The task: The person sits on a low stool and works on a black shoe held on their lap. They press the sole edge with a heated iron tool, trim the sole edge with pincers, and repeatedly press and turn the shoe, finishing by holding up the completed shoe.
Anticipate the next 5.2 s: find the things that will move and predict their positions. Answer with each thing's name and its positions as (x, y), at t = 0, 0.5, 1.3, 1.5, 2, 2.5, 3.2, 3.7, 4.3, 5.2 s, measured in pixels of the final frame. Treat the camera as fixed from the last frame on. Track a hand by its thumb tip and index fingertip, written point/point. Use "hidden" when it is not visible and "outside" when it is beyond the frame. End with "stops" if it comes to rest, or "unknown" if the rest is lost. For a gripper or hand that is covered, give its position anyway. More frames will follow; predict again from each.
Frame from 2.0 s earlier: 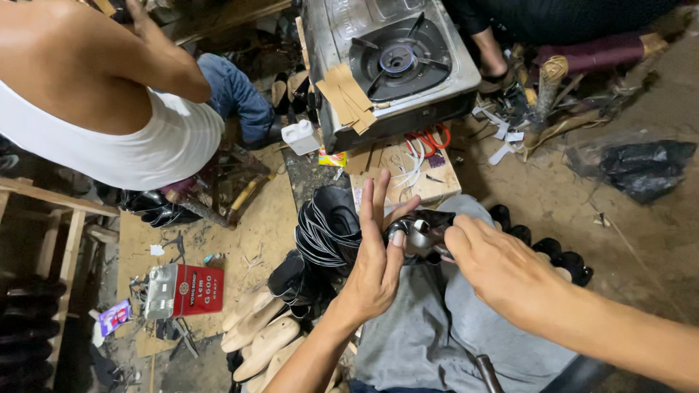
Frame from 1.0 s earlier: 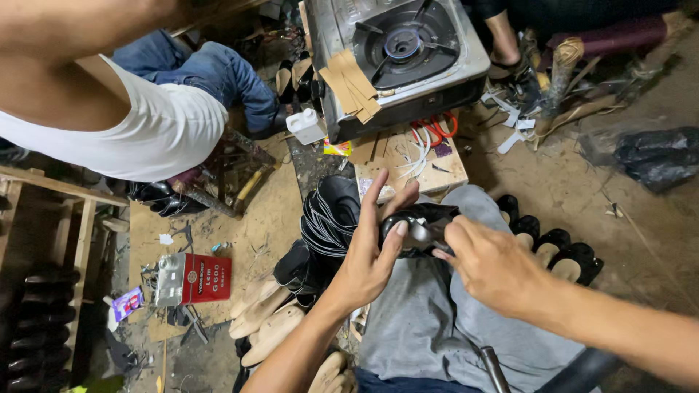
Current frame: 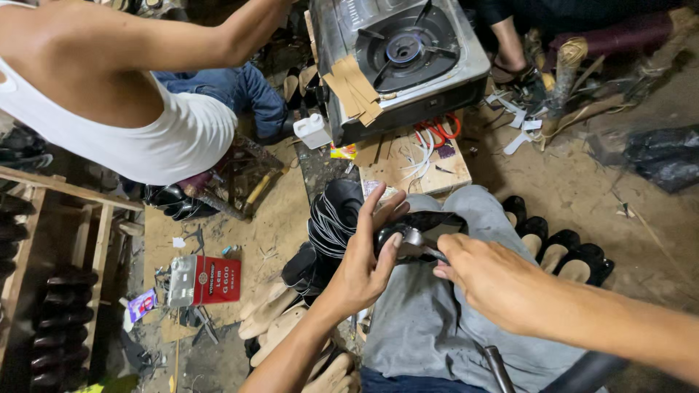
black shoe on a wooden last: (422, 234) (415, 233) (421, 240) (421, 240) (415, 238) (414, 240) (411, 240) (407, 237) (408, 238) (459, 275)
metal pincers with dark handles: (427, 247) (435, 265) (435, 288) (436, 289) (417, 276) (418, 276) (413, 278) (403, 318) (436, 378) (436, 378)
curved-head hammer with black handle: (582, 374) (582, 374) (582, 374) (582, 374) (582, 374) (582, 374) (582, 374) (582, 374) (574, 373) (565, 372)
left hand: (397, 238)/(381, 185) (383, 236)/(366, 187) (395, 251)/(382, 200) (400, 257)/(386, 205) (392, 252)/(383, 208) (391, 254)/(381, 212) (384, 259)/(386, 232) (382, 254)/(381, 230) (387, 235)/(388, 212) (430, 192)/(463, 207)
right hand: (448, 280)/(453, 268) (427, 291)/(436, 278) (434, 316)/(419, 306) (436, 318)/(421, 303) (419, 288)/(426, 270) (426, 291)/(431, 279) (418, 297)/(424, 285) (405, 340)/(406, 316) (518, 324)/(507, 307) (571, 369)/(562, 354)

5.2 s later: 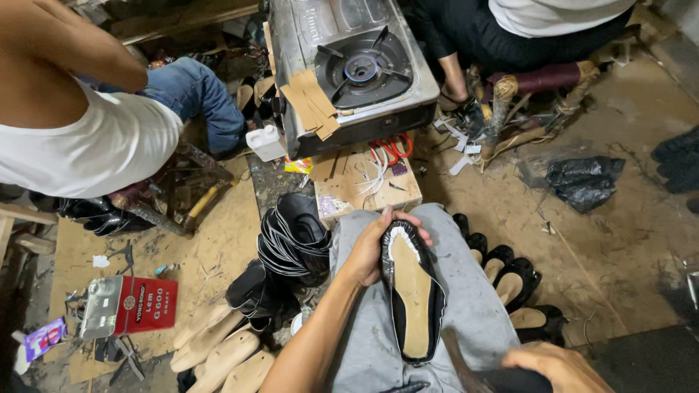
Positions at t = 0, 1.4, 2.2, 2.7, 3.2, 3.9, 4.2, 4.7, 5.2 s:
black shoe on a wooden last: (412, 290) (418, 299) (422, 295) (424, 296) (422, 295) (421, 298) (420, 299) (419, 302) (377, 240)
curved-head hammer with black handle: (508, 381) (457, 253) (472, 283) (465, 264) (464, 266) (484, 269) (478, 252) (444, 242) (535, 198)
left hand: (385, 208)/(416, 223) (384, 204)/(420, 225) (387, 202)/(425, 227) (386, 202)/(424, 224) (379, 206)/(420, 227) (382, 204)/(420, 227) (380, 204)/(415, 227) (379, 214)/(408, 227) (381, 240)/(373, 207)
right hand: (512, 376)/(503, 363) (446, 273)/(454, 265) (466, 298)/(474, 292) (454, 271)/(464, 273) (436, 264)/(453, 268) (469, 281)/(477, 271) (455, 255)/(464, 247) (438, 266)/(452, 254) (511, 229)/(508, 216)

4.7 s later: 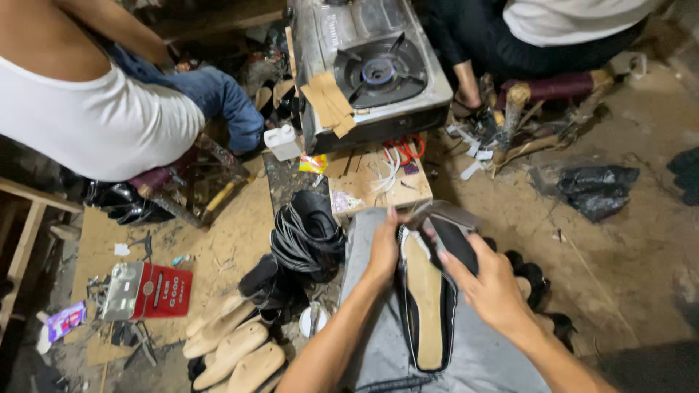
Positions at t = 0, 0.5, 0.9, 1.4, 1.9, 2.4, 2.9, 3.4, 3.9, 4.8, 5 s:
black shoe on a wooden last: (426, 298) (388, 230) (380, 230) (367, 229) (353, 236) (353, 237) (354, 235) (355, 233) (353, 232) (365, 219) (371, 214)
curved-head hammer with black handle: (452, 237) (540, 191) (463, 173) (392, 179) (394, 174) (398, 159) (404, 160) (406, 170) (425, 183) (427, 161) (430, 172)
left hand: (391, 211)/(418, 225) (393, 230)/(386, 199) (379, 220)/(380, 195) (365, 219)/(358, 205) (330, 222)/(329, 203) (319, 219)/(320, 200) (313, 220)/(316, 201) (312, 216)/(316, 195) (313, 209)/(315, 190) (345, 188)/(342, 172) (360, 179)/(353, 159)
right hand: (446, 263)/(461, 253) (517, 223)/(515, 211) (445, 212)/(450, 186) (400, 215)/(407, 180) (392, 212)/(397, 201) (389, 197)/(385, 187) (386, 198)/(386, 193) (396, 204)/(398, 204) (409, 213)/(409, 218) (413, 197)/(418, 194) (415, 188)/(422, 174)

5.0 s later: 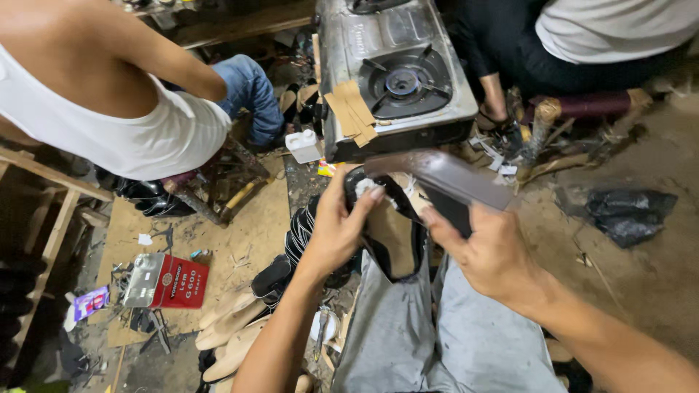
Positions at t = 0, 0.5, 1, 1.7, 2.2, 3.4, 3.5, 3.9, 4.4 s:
black shoe on a wooden last: (386, 226) (398, 236) (389, 236) (481, 291) (479, 298) (437, 245) (434, 246) (456, 284) (428, 269)
curved-head hammer with black handle: (448, 196) (434, 228) hidden hidden hidden (531, 391) stops
left hand: (377, 191)/(372, 170) (404, 184)/(390, 167) (361, 192)/(376, 203) (440, 235)/(451, 189) (442, 233)/(448, 192) (419, 271)/(419, 255) (419, 272)/(419, 260) (435, 303)/(419, 257) (439, 261)/(420, 204)
right hand: (432, 206)/(440, 191) (426, 225)/(440, 198) (526, 372)/(539, 353) (492, 359)/(507, 334) (505, 364)/(476, 303) (424, 366)/(469, 318) (426, 355)/(427, 348) (449, 281)/(461, 221) (404, 392)/(398, 380)

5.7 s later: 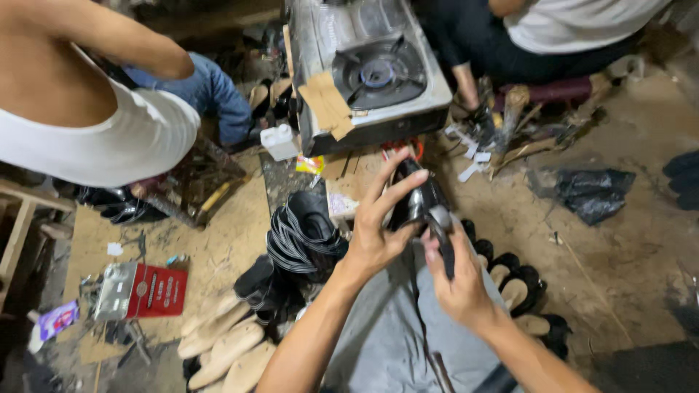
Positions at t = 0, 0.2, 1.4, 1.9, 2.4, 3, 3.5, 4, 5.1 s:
black shoe on a wooden last: (415, 196) (404, 186) (425, 242) (418, 279) (427, 267) (411, 233) (420, 230) (414, 231) (396, 40)
metal pincers with dark handles: (440, 236) (438, 240) (431, 374) (431, 374) (431, 374) (426, 392) (453, 288) (456, 296) (377, 329)
left hand: (421, 220)/(420, 170) (415, 203)/(406, 153) (418, 265)/(421, 208) (420, 305)/(384, 249) (412, 285)/(438, 236) (375, 262)/(363, 233) (392, 250)/(410, 213) (390, 259)/(387, 217) (374, 272)/(362, 240)
right hand: (432, 251)/(432, 238) (433, 268)/(424, 249) (449, 264)/(443, 218) (440, 314)/(449, 292) (451, 283)/(448, 243) outside/(431, 378) (448, 283)/(439, 276) (435, 294)/(436, 293) (399, 21)/(383, 60)

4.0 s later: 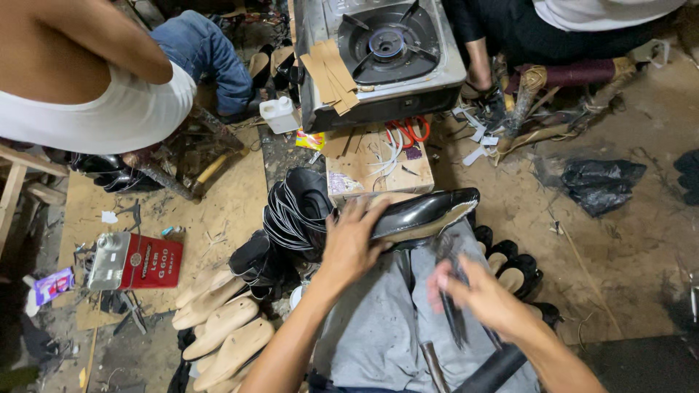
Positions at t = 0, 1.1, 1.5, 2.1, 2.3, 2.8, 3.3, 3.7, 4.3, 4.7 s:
black shoe on a wooden last: (415, 216) (409, 7) outside outside outside outside outside (404, 112) (404, 218) (414, 217)
metal pincers with dark handles: (454, 286) (371, 317) (371, 317) (371, 317) (371, 317) (371, 317) (371, 317) (371, 317) (396, 340) (434, 294)
left hand: (389, 243)/(388, 200) (371, 255)/(361, 223) (362, 253)/(361, 226) (365, 256)/(367, 230) (370, 255)/(373, 230) (367, 255)/(375, 236) (368, 260)/(377, 242) (352, 205)/(319, 167) (371, 243)/(361, 222) (373, 250)/(385, 216)
right hand: (432, 281)/(433, 279) outside/(394, 29) (392, 22)/outside (420, 3)/(457, 18) (436, 30)/outside outside/(418, 22) (395, 35)/(434, 5) (442, 108)/(431, 137) (409, 333)/(411, 313) (421, 287)/(426, 285)

